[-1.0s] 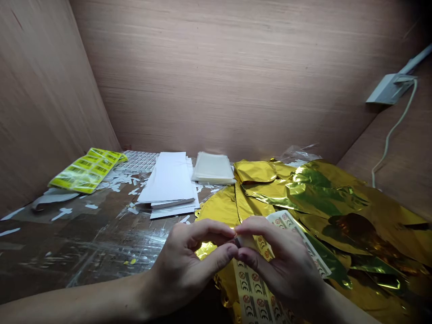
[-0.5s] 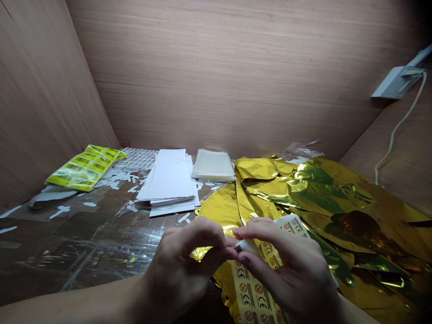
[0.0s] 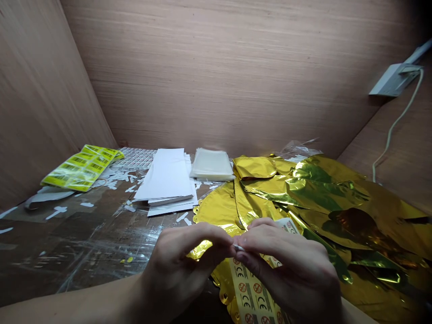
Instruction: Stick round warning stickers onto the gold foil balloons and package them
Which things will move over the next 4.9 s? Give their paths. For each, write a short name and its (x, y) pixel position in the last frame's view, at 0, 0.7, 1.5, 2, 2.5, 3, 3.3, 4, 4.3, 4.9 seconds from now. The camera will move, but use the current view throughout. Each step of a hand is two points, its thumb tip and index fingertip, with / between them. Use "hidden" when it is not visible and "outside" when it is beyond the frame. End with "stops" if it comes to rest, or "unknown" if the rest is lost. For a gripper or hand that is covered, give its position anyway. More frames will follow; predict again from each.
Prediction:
sheet of CE warning stickers: (258, 286) (260, 292) (252, 295) (278, 295) (274, 291) (274, 294) stops
left hand: (229, 250)/(237, 249) (232, 251)/(248, 247) (221, 240)/(235, 245) (218, 221)/(223, 222) (213, 241)/(213, 225) (210, 240)/(209, 224) (210, 240)/(207, 225) (209, 240)/(208, 225) (208, 240)/(208, 226) (207, 239)/(208, 230)
right hand: (243, 252)/(235, 252) (243, 250)/(239, 256) (237, 246)/(226, 240) (240, 232)/(245, 239) (241, 240)/(246, 247) stops

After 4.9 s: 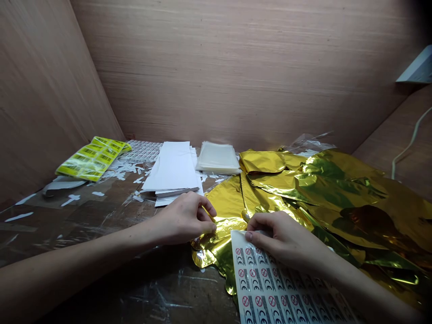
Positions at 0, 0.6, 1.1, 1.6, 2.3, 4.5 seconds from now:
gold foil balloon: (292, 228) (292, 228) (292, 228) (292, 228) (292, 228) (283, 245)
left hand: (213, 230)/(214, 222) (212, 229)/(214, 229) (214, 229)/(214, 231) (218, 235)/(216, 230) (226, 238)/(208, 222) unknown
right hand: (247, 234)/(251, 242) (247, 235)/(250, 241) (247, 235)/(249, 241) (247, 237)/(248, 242) (244, 240)/(247, 245) (254, 277)/(236, 268)

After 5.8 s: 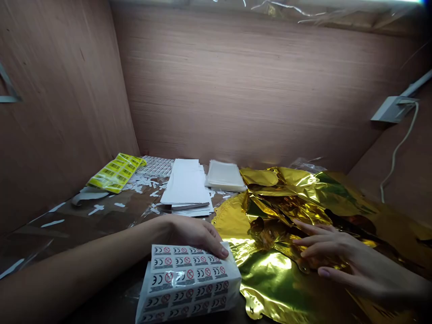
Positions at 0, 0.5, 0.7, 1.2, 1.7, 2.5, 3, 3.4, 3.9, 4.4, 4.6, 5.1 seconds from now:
sheet of CE warning stickers: (189, 282) (233, 260) (232, 263) (245, 267) (246, 274) (243, 280) (243, 282) (241, 284) (239, 284) stops
left hand: (229, 258)/(216, 264) (249, 213)/(238, 234) (248, 223)/(239, 241) (250, 243)/(264, 234) (251, 245)/(265, 232) (253, 250)/(254, 249) (251, 246)/(255, 248) (251, 249)/(257, 250) (252, 248)/(251, 255) (251, 251)/(253, 257) (249, 249)/(251, 256) (250, 247)/(250, 255)
right hand: (315, 262)/(301, 252) (263, 263)/(268, 200) (248, 253)/(256, 208) (271, 247)/(266, 246) (268, 248)/(258, 235) (258, 249)/(255, 257) (257, 252)/(256, 255) (257, 254)/(255, 255) (255, 255)/(254, 256) stops

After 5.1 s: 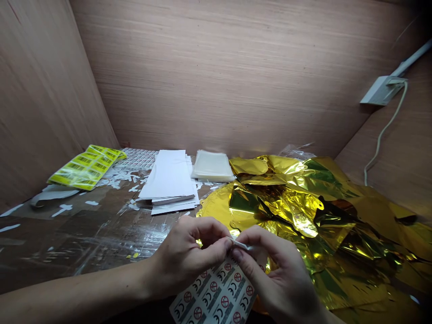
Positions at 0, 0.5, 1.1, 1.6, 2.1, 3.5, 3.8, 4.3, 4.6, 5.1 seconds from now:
sheet of CE warning stickers: (216, 288) (215, 288) (215, 288) (214, 289) (220, 290) (232, 309) (232, 312) (232, 314) stops
left hand: (232, 243)/(232, 252) (232, 242)/(228, 253) (232, 242)/(223, 260) (234, 246)/(233, 251) (232, 243)/(217, 259) (200, 242)/(220, 245) (188, 259)/(218, 256) (182, 267)/(214, 259) stops
right hand: (234, 252)/(233, 255) (234, 252)/(232, 254) (234, 252)/(231, 256) (235, 251)/(230, 256) (238, 247)/(233, 254) (252, 311)/(250, 312) (256, 313)/(254, 315) (256, 318)/(257, 319) (255, 319)/(259, 319) (257, 319)/(262, 320)

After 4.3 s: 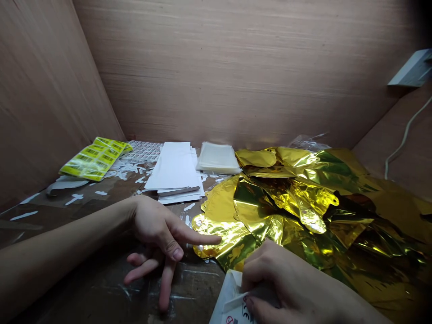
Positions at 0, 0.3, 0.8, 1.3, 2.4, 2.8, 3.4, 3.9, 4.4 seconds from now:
sheet of CE warning stickers: (236, 302) (235, 303) (236, 305) (235, 305) (213, 306) (212, 309) (189, 180) (191, 178) (99, 303)
left hand: (186, 255)/(219, 249) (187, 253)/(219, 249) (188, 255)/(219, 249) (189, 258)/(219, 249) (173, 288)/(216, 234) (210, 251)/(218, 223) (187, 166)/(191, 156) (186, 165)/(189, 157) (141, 280)/(211, 245)
right hand: (260, 307)/(262, 309) (260, 308)/(264, 309) (261, 309)/(267, 310) (258, 305)/(247, 305) (241, 298)/(219, 254) (242, 299)/(222, 274) (240, 276)/(239, 257) (251, 278)/(237, 280) (242, 257)/(252, 251)

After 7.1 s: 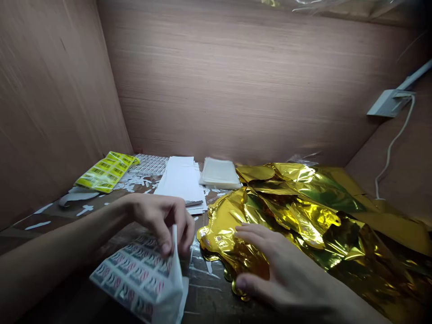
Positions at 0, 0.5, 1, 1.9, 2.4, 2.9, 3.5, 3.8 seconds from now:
sheet of CE warning stickers: (143, 277) (157, 283) (167, 296) (172, 283) (178, 281) (198, 279) (224, 276) (225, 279)
gold foil balloon: (290, 245) (287, 242) (291, 245) (331, 179) (329, 187) (324, 206) stops
left hand: (170, 262)/(179, 259) (178, 286)/(184, 281) (192, 289)/(187, 281) (189, 272)/(180, 260) (198, 274)/(185, 267) unknown
right hand: (240, 279)/(235, 235) (250, 257)/(249, 273) (254, 255)/(237, 233) (350, 166)/(349, 168) unknown

